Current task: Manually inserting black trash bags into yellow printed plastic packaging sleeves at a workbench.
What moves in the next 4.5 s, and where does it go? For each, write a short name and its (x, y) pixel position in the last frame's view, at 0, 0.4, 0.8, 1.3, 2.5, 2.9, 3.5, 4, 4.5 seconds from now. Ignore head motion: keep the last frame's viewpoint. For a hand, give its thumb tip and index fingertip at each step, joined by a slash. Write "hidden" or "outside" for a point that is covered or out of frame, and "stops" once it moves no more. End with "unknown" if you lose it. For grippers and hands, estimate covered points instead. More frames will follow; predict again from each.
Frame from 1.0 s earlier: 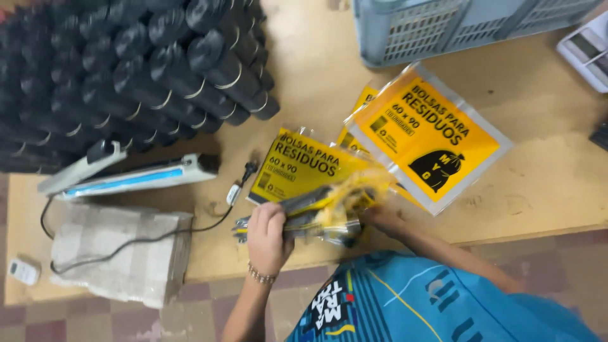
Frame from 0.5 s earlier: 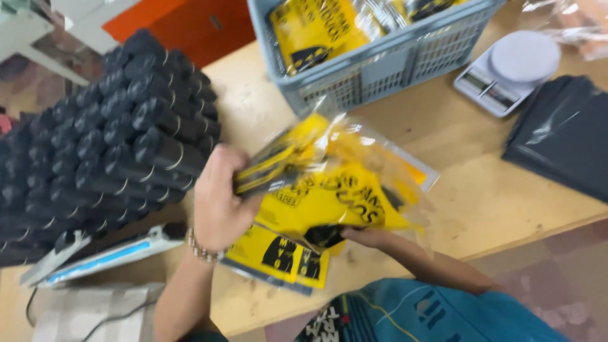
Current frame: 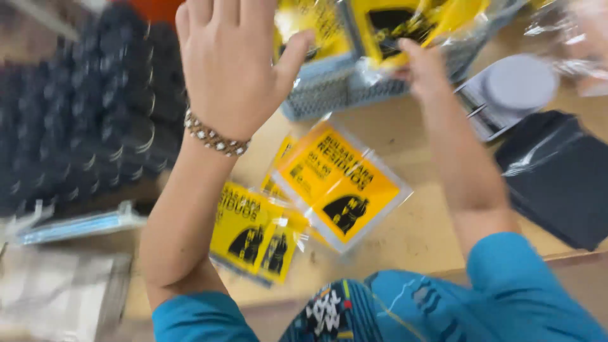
bunch of filled yellow bag packs: (252, 233) (252, 233) (251, 219) (274, 227) (290, 205) hidden hidden hidden hidden
yellow printed packaging sleeve: (340, 185) (340, 185) (340, 185) (340, 185) (340, 185) (340, 185) (330, 174) (310, 180) (315, 183)
folded black trash bag bundle: (556, 176) (556, 176) (556, 176) (556, 176) (556, 176) (556, 176) (568, 177) (572, 169) (429, 214)
right hand: (399, 45)/(402, 42) (326, 222)/(326, 212) (284, 253)/(285, 247) (282, 250)/(294, 240) (321, 212)/(318, 192) (369, 103)/(372, 94) (513, 202)/(513, 184) (531, 195)/(524, 192) (397, 247)/(391, 235)

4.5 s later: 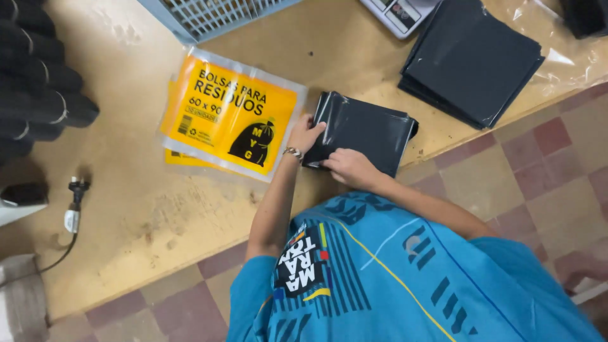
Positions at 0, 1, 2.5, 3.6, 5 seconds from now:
yellow printed packaging sleeve: (233, 114) (233, 114) (231, 113) (222, 117) (253, 148)
folded black trash bag bundle: (363, 133) (344, 111) (341, 143) (295, 167) (268, 193)
left hand: (326, 123)/(316, 118) (369, 151)/(367, 153) (275, 128)/(272, 129) (259, 141)/(254, 134) (293, 206)/(254, 184)
right hand: (333, 166)/(325, 156) (366, 106)/(367, 103) (365, 131)/(362, 124) (284, 119)/(287, 97) (304, 129)/(307, 139)

